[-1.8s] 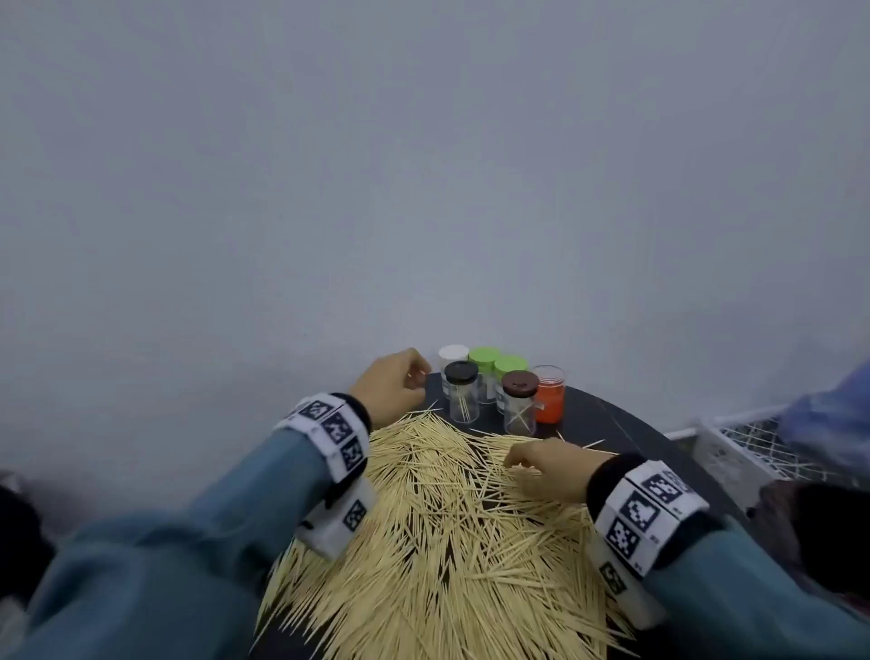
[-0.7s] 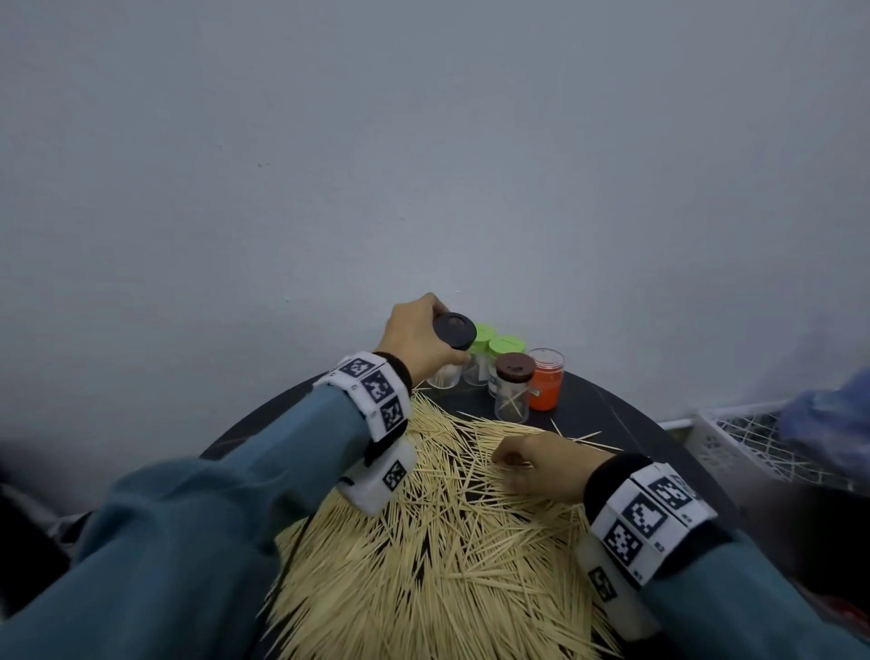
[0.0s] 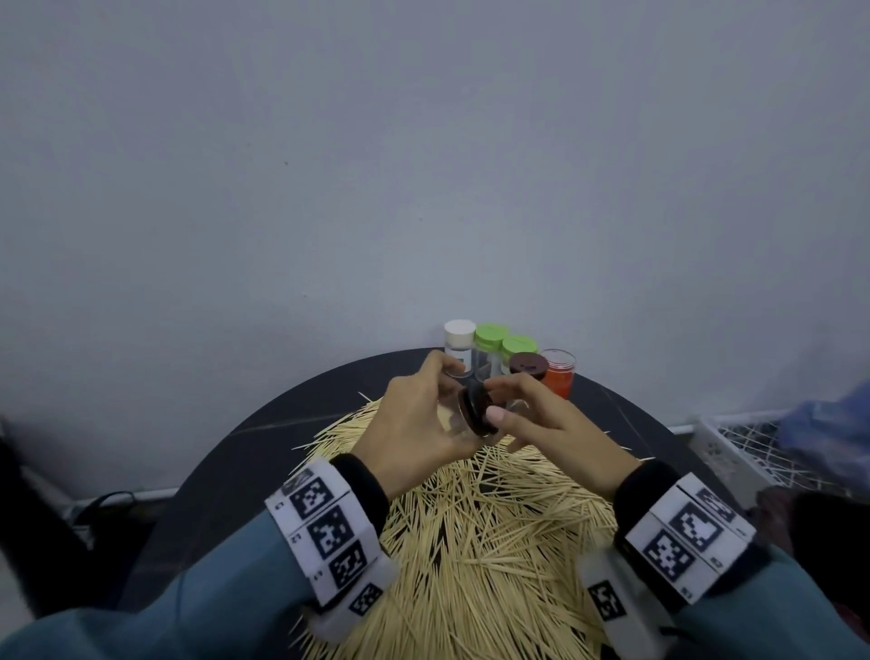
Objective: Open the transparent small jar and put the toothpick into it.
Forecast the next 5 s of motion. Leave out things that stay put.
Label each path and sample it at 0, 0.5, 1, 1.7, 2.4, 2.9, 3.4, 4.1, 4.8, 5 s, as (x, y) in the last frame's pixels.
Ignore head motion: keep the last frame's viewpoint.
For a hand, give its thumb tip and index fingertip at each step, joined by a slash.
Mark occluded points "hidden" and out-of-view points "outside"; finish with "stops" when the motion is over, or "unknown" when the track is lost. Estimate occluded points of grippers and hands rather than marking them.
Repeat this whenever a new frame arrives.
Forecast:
small transparent jar: (455, 407) (463, 416) (463, 418) (464, 431) (519, 441) (509, 442) (478, 437) (467, 436) (440, 418) (440, 424)
black jar lid: (477, 407) (494, 402) (492, 406) (487, 417) (690, 492) hidden hidden hidden hidden hidden
left hand: (492, 433)/(470, 368) (502, 437)/(484, 389) (496, 439)/(487, 383) (489, 459)/(483, 407) (547, 469)/(544, 414) (537, 473)/(532, 418) (507, 461)/(499, 408) (493, 461)/(486, 408) (467, 439)/(457, 393) (467, 445)/(456, 398)
right hand: (487, 408)/(476, 384) (480, 412)/(483, 379) (486, 416)/(472, 371) (485, 435)/(468, 389) (699, 519)/(664, 474) (634, 510)/(612, 473) (565, 500)/(549, 473) (529, 494)/(529, 477) (513, 471)/(518, 481) (507, 456)/(513, 467)

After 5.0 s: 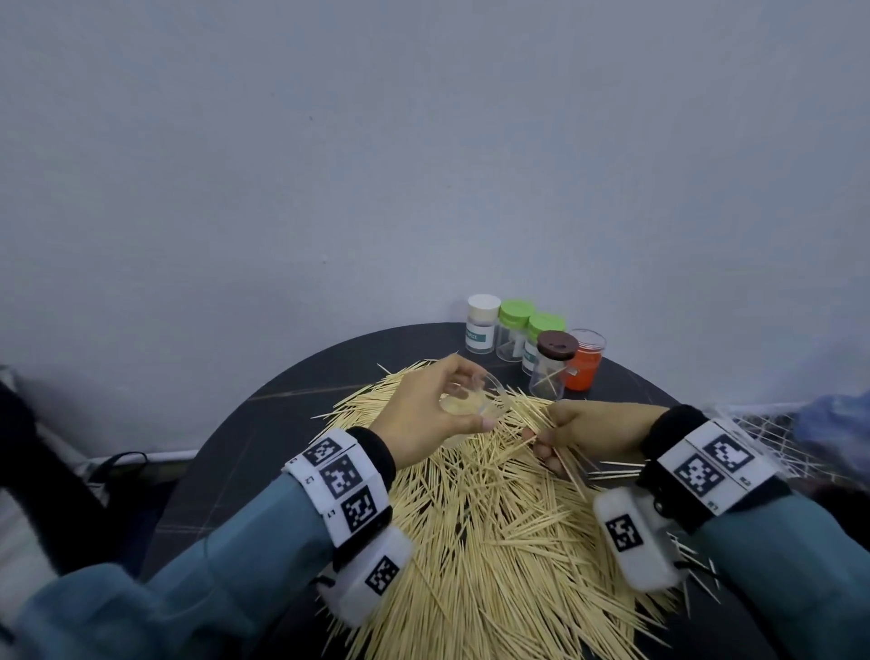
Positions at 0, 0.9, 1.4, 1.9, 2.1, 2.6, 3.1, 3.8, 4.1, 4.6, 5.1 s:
small transparent jar: (470, 400) (465, 408) (486, 442) (482, 438) (491, 445) (486, 433) (479, 429) (482, 432) (482, 430) (468, 422) (488, 439)
bunch of toothpicks: (552, 438) (562, 391) (553, 357) (555, 361) (539, 371) (490, 426) (482, 426) (483, 430) (483, 428) (470, 418) hidden
bunch of toothpicks: hidden hidden hidden hidden hidden hidden hidden hidden (540, 434) (553, 407) (521, 364)
left hand: (498, 422)/(487, 373) (492, 424)/(482, 377) (518, 449)/(510, 398) (513, 444)/(507, 394) (523, 445)/(513, 397) (512, 420)/(499, 386) (504, 420)/(495, 381) (507, 429)/(496, 388) (507, 427)/(497, 386) (497, 416)/(484, 378) (514, 431)/(509, 374)
right hand: (535, 436)/(543, 446) (540, 380)/(539, 387) (539, 337)/(534, 337) (545, 344)/(538, 342) (533, 349)/(526, 348) (511, 360)/(489, 377) (559, 460)/(550, 401) (526, 459)/(526, 438) (539, 439)/(539, 453) (539, 412)/(541, 419) (514, 351)/(498, 355)

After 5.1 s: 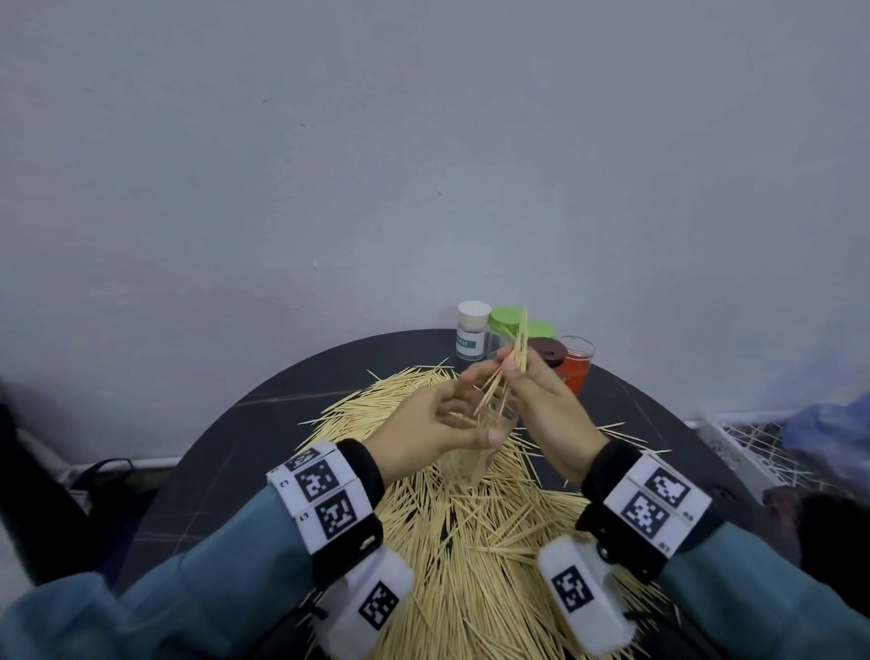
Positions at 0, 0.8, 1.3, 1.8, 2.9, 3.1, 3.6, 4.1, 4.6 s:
small transparent jar: (474, 445) (460, 426) (451, 410) (448, 412) (447, 419) (447, 414) (457, 445) (468, 441) (466, 437)
bunch of toothpicks: (507, 370) (465, 419) hidden hidden hidden hidden hidden hidden hidden
bunch of toothpicks: hidden hidden hidden (512, 444) (498, 450) (510, 432) (520, 372) (503, 374) (479, 411)
left hand: (501, 437)/(496, 380) (485, 415)/(472, 380) (476, 408)/(460, 369) (474, 406)/(458, 369) (474, 416)/(459, 379) (471, 412)/(457, 376) (484, 438)/(476, 399) (493, 427)/(489, 391) (490, 422)/(483, 381)
right hand: (501, 357)/(485, 360) (504, 359)/(487, 365) (475, 483)/(501, 445) (502, 443)/(506, 457) (480, 452)/(496, 476) (496, 430)/(503, 452) (500, 350)/(496, 360) (494, 346)/(472, 343) (491, 350)/(461, 362)

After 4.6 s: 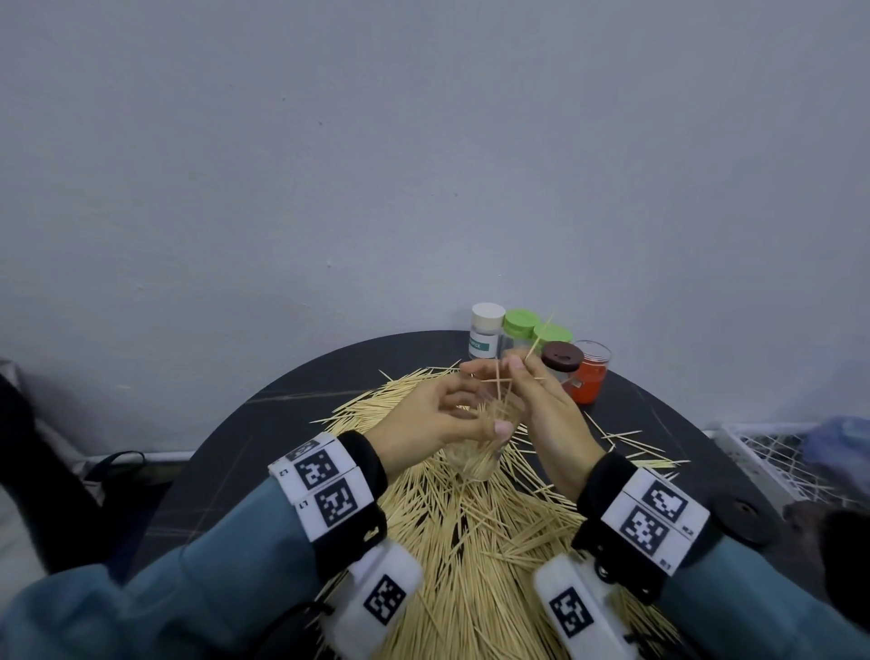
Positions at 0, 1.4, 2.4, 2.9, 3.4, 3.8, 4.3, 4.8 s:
small transparent jar: (480, 441) (473, 422) (501, 438) (510, 446) (499, 441) (490, 434) (482, 433) (498, 466)
bunch of toothpicks: hidden hidden hidden hidden (572, 468) (556, 447) (550, 407) (563, 362)
left hand: (505, 426)/(498, 385) (497, 433)/(488, 383) (525, 467)/(523, 409) (534, 480)/(532, 420) (525, 474)/(522, 415) (516, 465)/(508, 409) (512, 458)/(499, 403) (525, 458)/(518, 419)
right hand: (508, 353)/(476, 365) (497, 379)/(497, 369) (621, 572)/(614, 492) (579, 521)/(589, 494) (563, 469)/(565, 480) (538, 443)/(542, 456) (529, 399)/(524, 406) (554, 340)/(549, 340)

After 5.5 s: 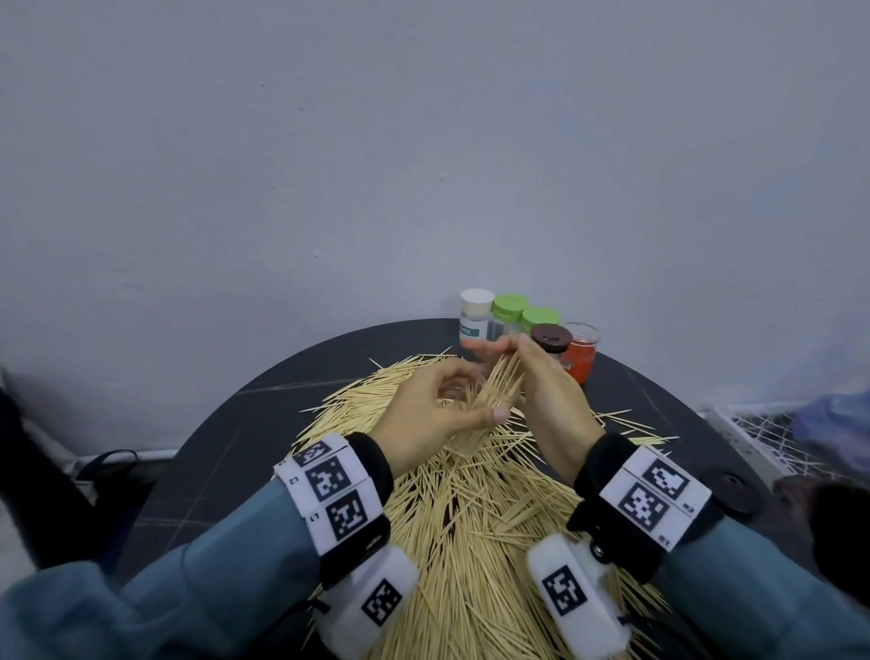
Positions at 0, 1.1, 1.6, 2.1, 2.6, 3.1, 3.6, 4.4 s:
small transparent jar: (474, 418) (448, 376) (455, 383) (487, 391) (498, 407) (490, 409) (478, 403) (482, 407)
bunch of toothpicks: (495, 389) (452, 378) hidden hidden hidden hidden hidden hidden
left hand: (507, 409)/(494, 368) (474, 409)/(472, 347) (482, 417)/(474, 358) (521, 426)/(511, 365) (534, 440)/(522, 376) (522, 439)/(510, 379) (506, 432)/(495, 380) (511, 437)/(501, 382)
right hand: (514, 334)/(483, 356) (472, 379)/(482, 376) (493, 362)/(495, 359) (644, 475)/(649, 459) (714, 607)/(705, 533) (586, 519)/(572, 491) (646, 470)/(599, 408) (632, 528)/(629, 472)

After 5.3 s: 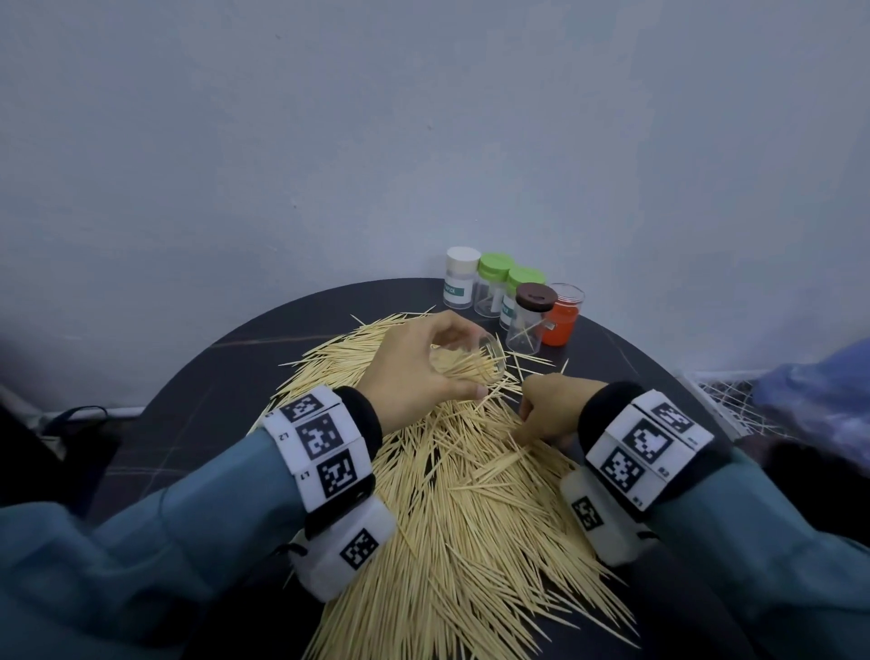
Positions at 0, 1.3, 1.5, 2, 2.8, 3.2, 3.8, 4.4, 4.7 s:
small transparent jar: (466, 363) (454, 352) (453, 352) (451, 352) (474, 391) (472, 386) (461, 373) (459, 366) (446, 339)
bunch of toothpicks: hidden (504, 403) (503, 402) (518, 381) (550, 274) (532, 298) (485, 338) (474, 348) (454, 334)
left hand: (492, 391)/(484, 338) (480, 382)/(474, 330) (479, 382)/(471, 331) (479, 376)/(469, 326) (504, 392)/(496, 345) (503, 378)/(494, 334) (493, 365)/(475, 323) (493, 368)/(481, 314) (478, 353)/(462, 305)
right hand: (503, 434)/(517, 415) (490, 418)/(500, 411) (474, 418)/(497, 427) (497, 382)/(497, 389) (540, 252)/(541, 248) (524, 274)/(520, 274) (479, 300)/(455, 308) (498, 290)/(454, 282) (476, 307)/(462, 287)

